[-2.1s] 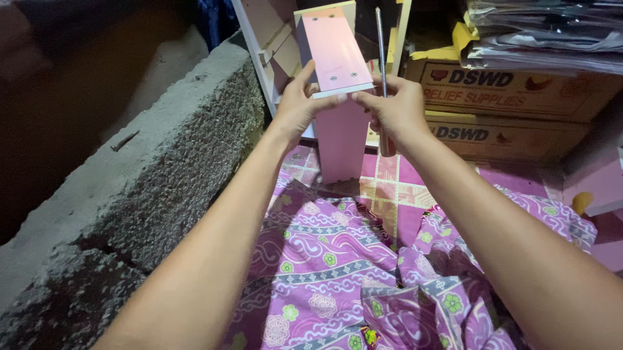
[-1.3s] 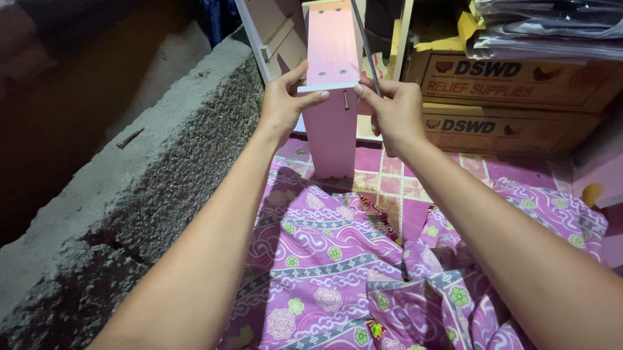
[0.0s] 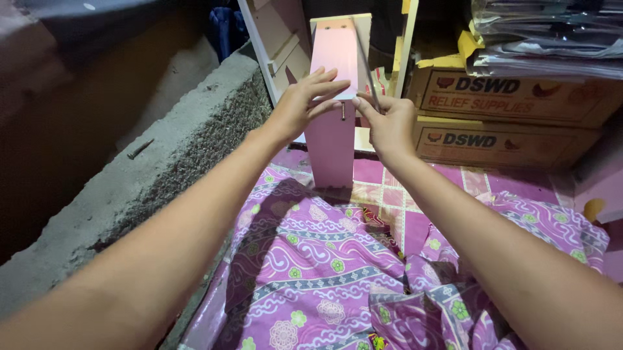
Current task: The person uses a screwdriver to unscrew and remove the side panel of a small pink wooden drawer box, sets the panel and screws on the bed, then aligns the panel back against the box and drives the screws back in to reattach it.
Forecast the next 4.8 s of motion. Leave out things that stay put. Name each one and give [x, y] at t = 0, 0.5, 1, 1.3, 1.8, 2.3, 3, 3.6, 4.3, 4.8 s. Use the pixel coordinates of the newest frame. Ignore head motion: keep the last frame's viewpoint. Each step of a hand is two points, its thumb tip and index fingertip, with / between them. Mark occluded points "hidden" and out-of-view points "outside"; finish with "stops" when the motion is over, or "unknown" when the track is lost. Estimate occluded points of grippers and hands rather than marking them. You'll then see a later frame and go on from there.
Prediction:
pink wooden drawer box: [334, 103] [332, 101] [331, 103] [337, 100] [338, 98] [341, 98] [343, 99] [349, 98] [341, 107] [334, 103]
long screwdriver with reddish handle: [373, 93] [384, 95] [397, 102] [401, 102] [409, 104] [400, 119] [407, 100] [452, 101] [435, 110] [435, 104]
left hand: [339, 107]/[348, 81] [337, 104]/[340, 81] [337, 105]/[340, 81] [345, 97]/[345, 73] [347, 95]/[325, 56] [351, 96]/[335, 69] [355, 99]/[341, 71] [389, 86]/[384, 96] [387, 101]/[380, 106] [382, 102]/[376, 105]
right hand: [355, 98]/[357, 92] [359, 103]/[355, 96] [384, 106]/[380, 117] [397, 108]/[394, 108] [413, 102]/[397, 111] [393, 110]/[388, 116] [392, 113]/[392, 121] [430, 106]/[428, 112] [408, 109]/[420, 111] [411, 97]/[415, 109]

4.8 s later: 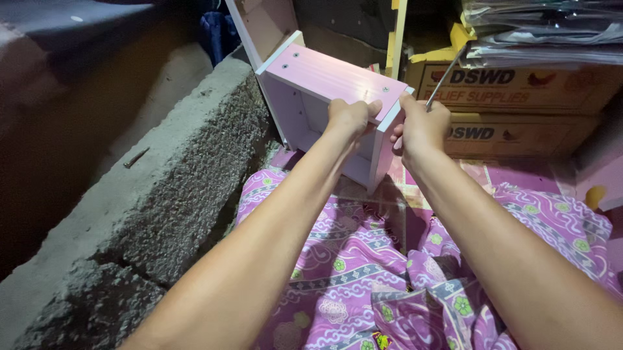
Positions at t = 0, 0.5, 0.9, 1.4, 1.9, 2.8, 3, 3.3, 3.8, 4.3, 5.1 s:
pink wooden drawer box: [329, 105] [316, 115] [321, 114] [314, 116] [310, 123] [337, 117] [354, 112] [357, 112] [341, 121] [324, 108] [325, 94]
long screwdriver with reddish handle: [429, 102] [410, 97] [419, 99] [432, 110] [416, 108] [424, 136] [432, 145] [429, 146] [389, 162] [383, 134] [375, 102]
left hand: [377, 102]/[371, 105] [369, 129]/[343, 122] [392, 155]/[397, 72] [380, 151]/[383, 81] [374, 153]/[379, 87] [384, 167]/[415, 93] [386, 166]/[429, 92] [396, 153]/[332, 105] [334, 157]/[327, 110] [327, 115]/[312, 92] [319, 38]/[307, 35]
right hand: [405, 96]/[410, 108] [392, 101]/[394, 108] [401, 97]/[397, 103] [436, 119]/[438, 102] [392, 75]/[390, 98] [415, 105]/[406, 120] [430, 107]/[418, 123] [429, 109]/[418, 123] [381, 129]/[370, 139] [366, 101]/[357, 94] [365, 89]/[356, 99]

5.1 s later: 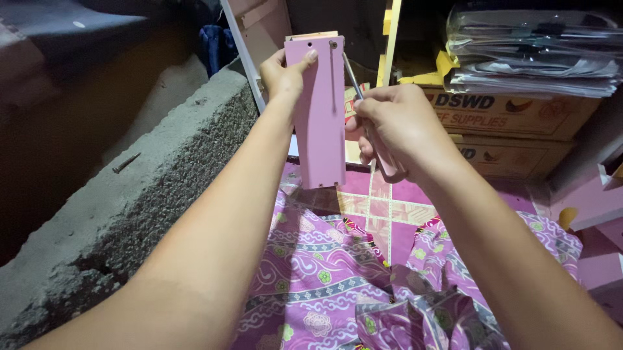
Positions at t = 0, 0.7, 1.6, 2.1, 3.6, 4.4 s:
long screwdriver with reddish handle: [368, 117] [362, 118] [383, 144] [361, 139] [362, 136] [372, 108]
left hand: [315, 54]/[304, 50] [319, 60]/[307, 54] [316, 95]/[309, 87] [308, 99]/[300, 84] [315, 79]/[305, 92] [305, 83]/[306, 88]
right hand: [358, 104]/[350, 113] [358, 108]/[346, 118] [374, 134]/[368, 141] [361, 117]/[357, 108] [358, 144]/[357, 129] [372, 96]/[359, 105]

